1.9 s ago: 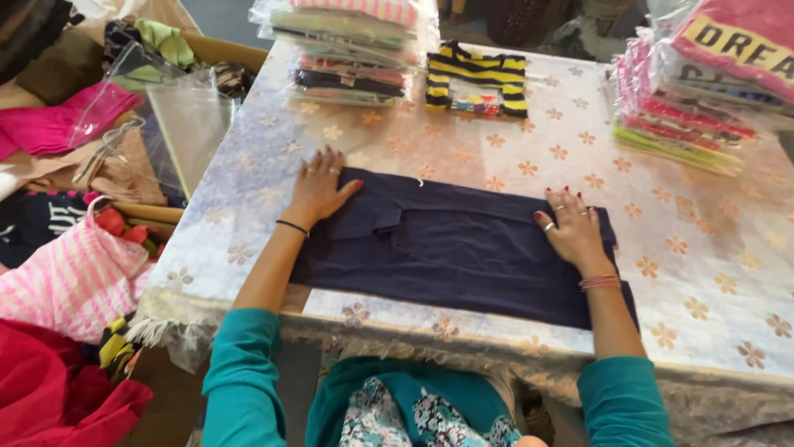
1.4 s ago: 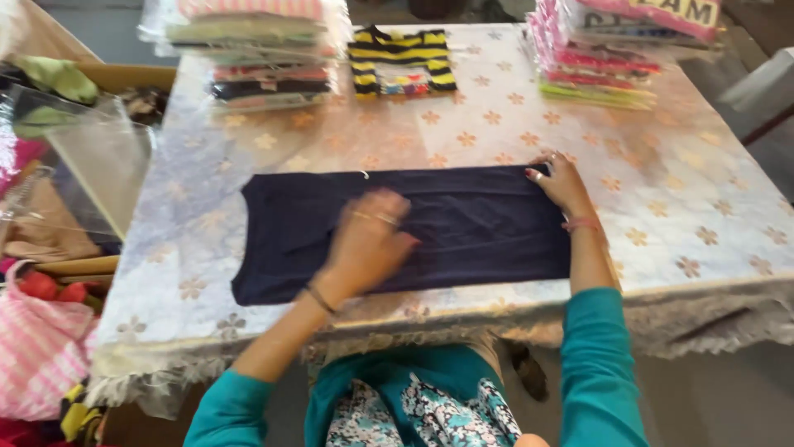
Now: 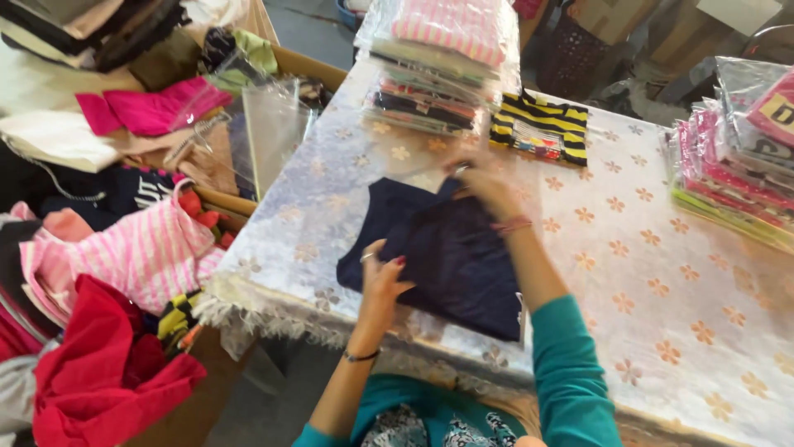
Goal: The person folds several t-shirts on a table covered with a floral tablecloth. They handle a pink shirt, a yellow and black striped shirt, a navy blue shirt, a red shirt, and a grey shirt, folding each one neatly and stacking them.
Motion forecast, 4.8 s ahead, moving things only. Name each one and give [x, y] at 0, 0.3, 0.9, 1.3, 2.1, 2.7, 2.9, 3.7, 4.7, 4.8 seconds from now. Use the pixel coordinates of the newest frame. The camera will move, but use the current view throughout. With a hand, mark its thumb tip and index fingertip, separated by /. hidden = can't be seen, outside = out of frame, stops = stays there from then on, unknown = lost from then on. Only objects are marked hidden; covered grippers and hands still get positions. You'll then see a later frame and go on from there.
navy t-shirt with white script: [440, 258] [442, 254] [449, 246] [476, 237] [501, 246] [581, 96] [552, 118] [552, 120] [560, 122] [560, 122]
left hand: [399, 262]/[392, 237] [373, 266]/[354, 251] [375, 267]/[364, 250] [411, 240]/[369, 191] [456, 231]/[466, 184] [556, 58]/[554, 13] [513, 121]/[500, 97] [493, 133]/[500, 127] [270, 180]/[266, 175] [141, 168]/[136, 148]
right hand: [453, 172]/[446, 167] [404, 179]/[403, 178] [389, 278]/[388, 237] [515, 223]/[503, 217] [542, 254]/[566, 205] [616, 103]/[635, 70] [581, 136]/[598, 115] [589, 160]/[609, 145] [580, 216]/[584, 203] [583, 210]/[586, 199]

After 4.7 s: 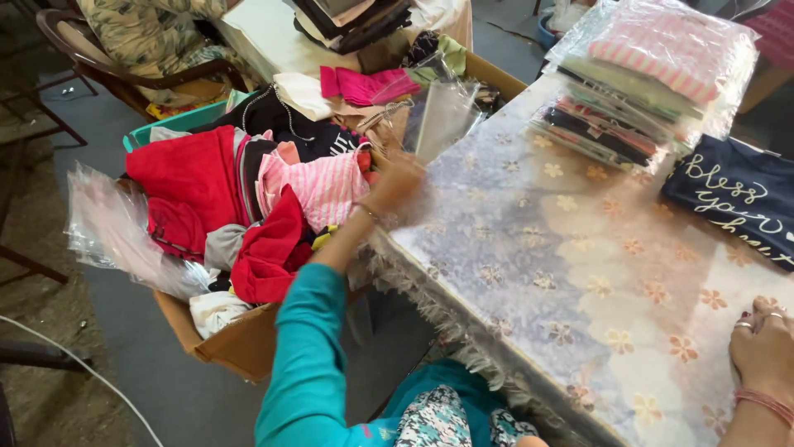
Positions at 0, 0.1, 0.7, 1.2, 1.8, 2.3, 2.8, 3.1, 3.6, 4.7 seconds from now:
red t-shirt with black print: [186, 184] [186, 184] [175, 187] [413, 115] [646, 262] outside outside outside [719, 286] [688, 338]
left hand: [412, 173]/[410, 168] [325, 139]/[328, 123] [201, 207]/[199, 207] [499, 244]/[509, 236] [617, 228]/[614, 212] [769, 361]/outside [651, 275]/[665, 263] [668, 178]/[696, 131] [618, 233]/[630, 206] [483, 321]/[501, 306]
right hand: [748, 319]/[761, 307] [755, 314]/[767, 303] [745, 314]/[754, 302] [726, 308]/[728, 301] [646, 305]/[648, 293] outside outside outside outside outside

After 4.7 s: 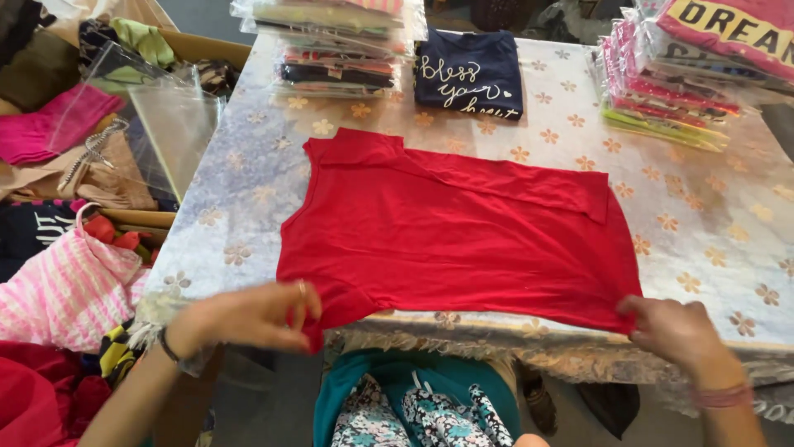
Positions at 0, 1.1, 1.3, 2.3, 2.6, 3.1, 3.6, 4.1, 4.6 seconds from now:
red t-shirt with black print: [459, 236] [441, 206] [438, 218] [442, 217] [437, 212] [444, 207] [437, 203] [443, 196] [445, 196]
left hand: [307, 330]/[317, 304] [313, 127]/[302, 114] [315, 131]/[305, 113] [328, 123]/[313, 95] [312, 121]/[320, 112] [339, 164]/[338, 161] [371, 135]/[365, 114] [335, 148]/[316, 121] [295, 258]/[302, 218]
right hand: [640, 331]/[623, 306] [574, 144]/[591, 143] [564, 149]/[580, 140] [575, 173]/[577, 167] [589, 167]/[584, 162] [588, 167]/[585, 165] [487, 155]/[498, 133] [580, 175]/[600, 156] [621, 267]/[610, 239]

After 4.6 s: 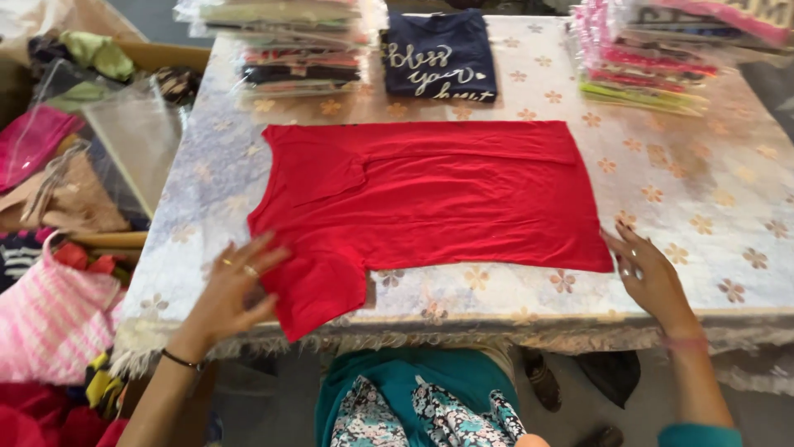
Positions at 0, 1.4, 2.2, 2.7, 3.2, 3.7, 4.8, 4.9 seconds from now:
red t-shirt with black print: [428, 201] [427, 183] [425, 186] [424, 183] [374, 197] [348, 198] [345, 184] [347, 184]
left hand: [274, 286]/[276, 242] [269, 210]/[251, 183] [316, 201]/[289, 165] [317, 200]/[291, 168] [248, 145]/[296, 140] [323, 178]/[300, 154] [286, 195]/[242, 182] [294, 209]/[256, 202]
right hand: [619, 257]/[606, 229] [595, 220]/[611, 202] [570, 217]/[591, 187] [566, 160]/[597, 164] [428, 120]/[426, 108] [360, 205]/[356, 189] [346, 235]/[342, 189] [329, 260]/[318, 215]

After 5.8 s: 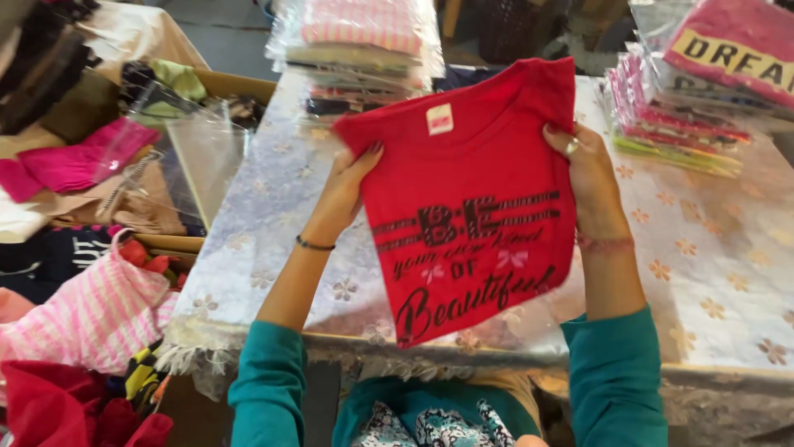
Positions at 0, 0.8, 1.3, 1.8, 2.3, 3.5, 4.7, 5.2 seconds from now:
red t-shirt with black print: [465, 205] [483, 187] [484, 95] [484, 99] [493, 95] stops
grey t-shirt with dark lettering: hidden hidden hidden hidden hidden outside [454, 281] [506, 198]
left hand: [380, 155]/[387, 140] [438, 185]/[445, 132] [446, 107]/[435, 98] [436, 128]/[445, 110] [440, 159]/[423, 136] outside [420, 201]/[413, 186] [327, 154]/[328, 141]
right hand: [542, 130]/[530, 119] [538, 191]/[535, 144] [526, 106]/[530, 84] [530, 138]/[540, 116] [524, 162]/[543, 141] [530, 195]/[543, 175] [502, 208]/[500, 202] [791, 212]/outside

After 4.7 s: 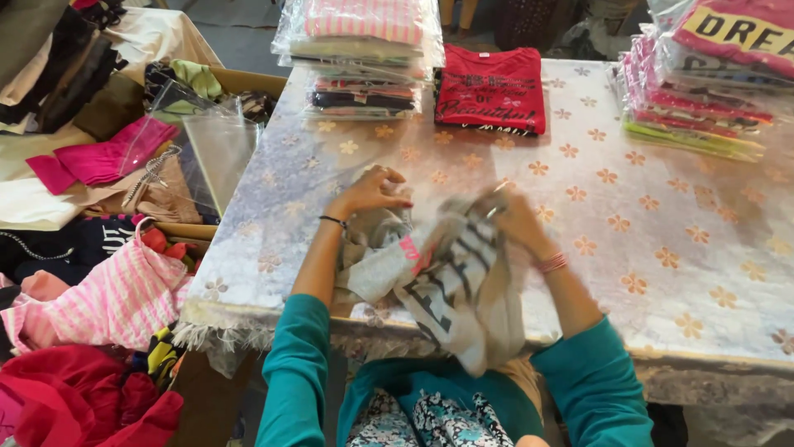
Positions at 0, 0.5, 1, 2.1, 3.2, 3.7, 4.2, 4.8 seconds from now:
grey t-shirt with dark lettering: [440, 276] [477, 194] [420, 292] [476, 276] [431, 225] [425, 234] [437, 245] [448, 237]
left hand: [406, 198]/[400, 183] [303, 156]/[302, 143] [315, 168]/[310, 154] [302, 195]/[294, 174] [366, 228]/[351, 193] [335, 343]/[331, 338] [331, 384]/[328, 387] [316, 348]/[337, 335]
right hand: [486, 204]/[484, 197] [772, 203]/[784, 197] [562, 299]/[544, 258] unknown

